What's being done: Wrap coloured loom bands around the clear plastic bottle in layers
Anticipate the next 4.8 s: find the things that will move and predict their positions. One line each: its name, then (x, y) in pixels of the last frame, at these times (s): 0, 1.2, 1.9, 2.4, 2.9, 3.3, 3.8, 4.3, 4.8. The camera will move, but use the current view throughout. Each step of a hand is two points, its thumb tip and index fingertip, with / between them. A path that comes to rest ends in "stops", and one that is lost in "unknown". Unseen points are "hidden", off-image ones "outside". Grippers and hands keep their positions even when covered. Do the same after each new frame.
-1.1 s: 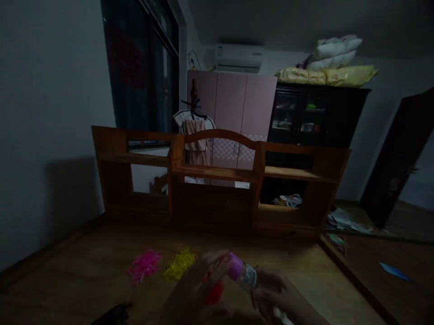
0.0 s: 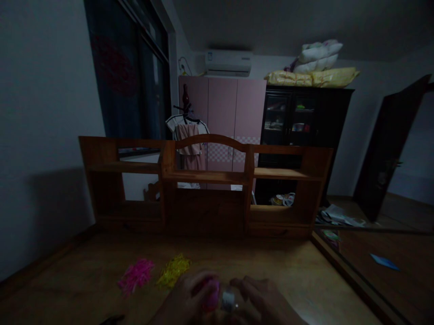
clear plastic bottle: (233, 302) (258, 252) (257, 249) (239, 294) (233, 292) (230, 291) (231, 290) (230, 288) (227, 290)
purple bottle cap with loop: (212, 293) (220, 240) (244, 272) stops
bunch of red loom bands: (205, 298) (205, 298) (205, 298) (203, 294) (203, 291) (203, 288) (202, 291) (206, 290) (206, 289)
left hand: (214, 283)/(221, 275) (235, 239)/(226, 254) (222, 266)/(223, 257) outside/(213, 268) (210, 302)/(213, 284) (207, 298)/(211, 278) (199, 307)/(204, 274) (203, 295)/(206, 283) (203, 291)/(206, 288)
right hand: (240, 318)/(231, 286) (261, 262)/(261, 247) (260, 266)/(260, 250) (251, 305)/(238, 280) (242, 306)/(234, 287) (241, 300)/(236, 281) (241, 297)/(235, 277) (240, 296)/(234, 278) (235, 300)/(230, 278)

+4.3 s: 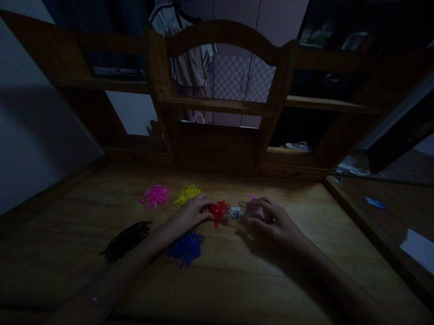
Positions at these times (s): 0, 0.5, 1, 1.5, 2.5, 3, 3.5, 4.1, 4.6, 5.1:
clear plastic bottle: (243, 213) (239, 214) (240, 210) (241, 210) (241, 212) (245, 205) (243, 206) (256, 200) (251, 203) (245, 204)
bunch of red loom bands: (219, 212) (220, 211) (220, 210) (220, 210) (227, 211) (233, 207) (247, 211) (258, 204) (259, 204) (251, 204)
left hand: (216, 214)/(218, 207) (217, 212)/(218, 210) (217, 210)/(222, 207) (216, 207)/(213, 207) (223, 212)/(222, 199) (218, 202)/(216, 195) (221, 204)/(218, 201) (221, 205)/(222, 192) (217, 213)/(223, 201) (218, 210)/(224, 202)
right hand: (252, 220)/(247, 207) (248, 222)/(242, 206) (249, 221)/(245, 205) (252, 218)/(247, 202) (253, 217)/(246, 204) (259, 207)/(249, 199) (258, 208)/(250, 200) (269, 200)/(262, 193) (262, 206)/(260, 195) (260, 206)/(257, 196)

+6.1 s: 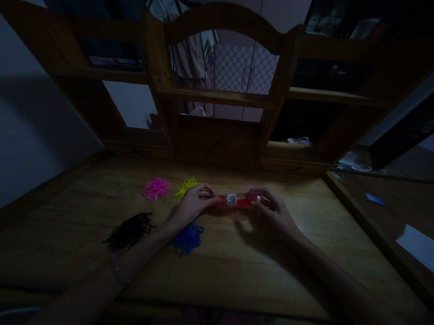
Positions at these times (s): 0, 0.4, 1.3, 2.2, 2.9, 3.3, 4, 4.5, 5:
clear plastic bottle: (239, 200) (244, 197) (245, 200) (251, 208) (254, 201) (254, 198) (246, 203) stops
bunch of red loom bands: (243, 203) (248, 201) (247, 205) (254, 210) (257, 205) (257, 202) (251, 207) (247, 208) (246, 208)
left hand: (222, 199)/(215, 196) (218, 194)/(217, 189) (220, 206)/(226, 195) (217, 206)/(220, 206) (222, 212)/(224, 213) (221, 206)/(223, 209) (223, 201)/(224, 198) (222, 200)/(219, 199) (219, 205)/(231, 202)
right hand: (254, 202)/(251, 191) (261, 198)/(255, 190) (259, 199)/(251, 192) (264, 201)/(258, 198) (267, 197)/(261, 193) (269, 195)/(262, 191) (260, 200)/(254, 195) (258, 200)/(252, 196) (258, 201)/(250, 198)

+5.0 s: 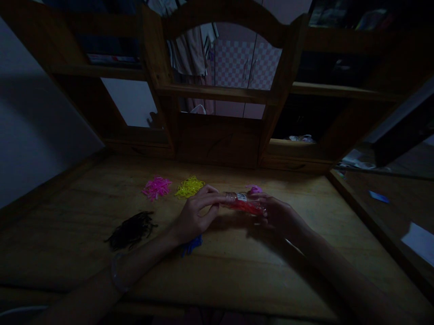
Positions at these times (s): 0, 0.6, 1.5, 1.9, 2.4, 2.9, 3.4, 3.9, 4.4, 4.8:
clear plastic bottle: (245, 203) (256, 210) (250, 208) (235, 233) (228, 235) (222, 239) (223, 231) (226, 230) (226, 239) (231, 240)
bunch of red loom bands: (248, 207) (258, 218) (259, 213) (250, 231) (242, 234) (237, 237) (237, 232) (240, 233) (238, 241) (242, 243)
bunch of blue loom bands: (193, 244) (193, 244) (193, 244) (193, 244) (195, 239) (198, 243) (199, 238) (200, 237) (207, 243) (214, 244)
left hand: (221, 204)/(233, 201) (206, 187)/(213, 186) (194, 173)/(200, 174) (190, 251)/(175, 219) (189, 246)/(197, 221) (185, 247)/(193, 238) (193, 235)/(193, 230) (194, 232)/(196, 227) (196, 232)/(195, 234) (202, 242)/(202, 233)
right hand: (261, 200)/(252, 197) (276, 225)/(253, 211) (254, 223)/(247, 203) (248, 241)/(239, 225) (239, 243)/(228, 226) (233, 247)/(222, 228) (232, 241)/(226, 223) (234, 241)/(228, 223) (234, 259)/(224, 227) (234, 265)/(225, 232)

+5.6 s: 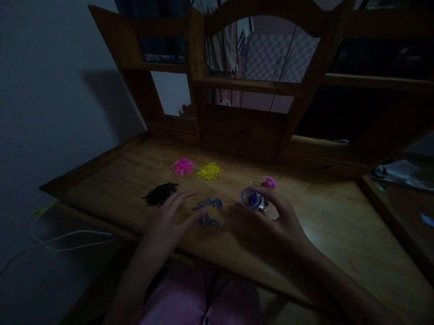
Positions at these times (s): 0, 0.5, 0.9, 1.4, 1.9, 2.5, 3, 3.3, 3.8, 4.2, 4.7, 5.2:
clear plastic bottle: (254, 200) (255, 196) (256, 195) (257, 192) (257, 194) (253, 200) (251, 204) (252, 203) (252, 203) (253, 203) (249, 208) (249, 207)
bunch of blue loom bands: (253, 200) (260, 199) (262, 202) (261, 200) (262, 201) (262, 204) (259, 207) (260, 206) (260, 207) (261, 207) (256, 215) (256, 213)
left hand: (203, 211)/(198, 195) (212, 220)/(208, 204) (213, 212)/(216, 208) (218, 206)/(221, 205) (228, 210)/(231, 194) (223, 205)/(225, 203) (235, 193)/(232, 188) (238, 195)/(235, 191) (241, 194)/(239, 191) (234, 196)/(248, 185) (234, 191)/(245, 167) (235, 189)/(244, 176)
right hand: (254, 210)/(252, 192) (254, 206)/(253, 190) (253, 205)/(254, 189) (254, 204)/(254, 190) (254, 205)/(253, 191) (255, 209)/(250, 191) (252, 212)/(248, 195) (253, 211)/(249, 195) (254, 212)/(249, 193) (253, 212)/(249, 196) (245, 221)/(242, 201) (246, 220)/(242, 201)

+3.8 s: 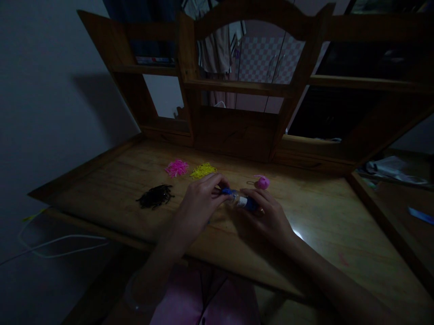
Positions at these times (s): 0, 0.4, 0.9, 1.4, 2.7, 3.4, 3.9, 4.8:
bunch of blue loom bands: (252, 205) (253, 205) (247, 213) (248, 212) (244, 208) stops
left hand: (232, 193)/(230, 190) (225, 195)/(239, 184) (225, 190)/(235, 166) (225, 188)/(234, 175) (241, 225)/(250, 214) (205, 222)/(203, 226) (203, 216)/(211, 212) (193, 211)/(194, 214)
right hand: (246, 210)/(241, 192) (245, 210)/(241, 195) (237, 220)/(234, 200) (238, 219)/(234, 200) (241, 215)/(237, 199) (239, 215)/(237, 201) (238, 216)/(237, 201) (240, 214)/(238, 197)

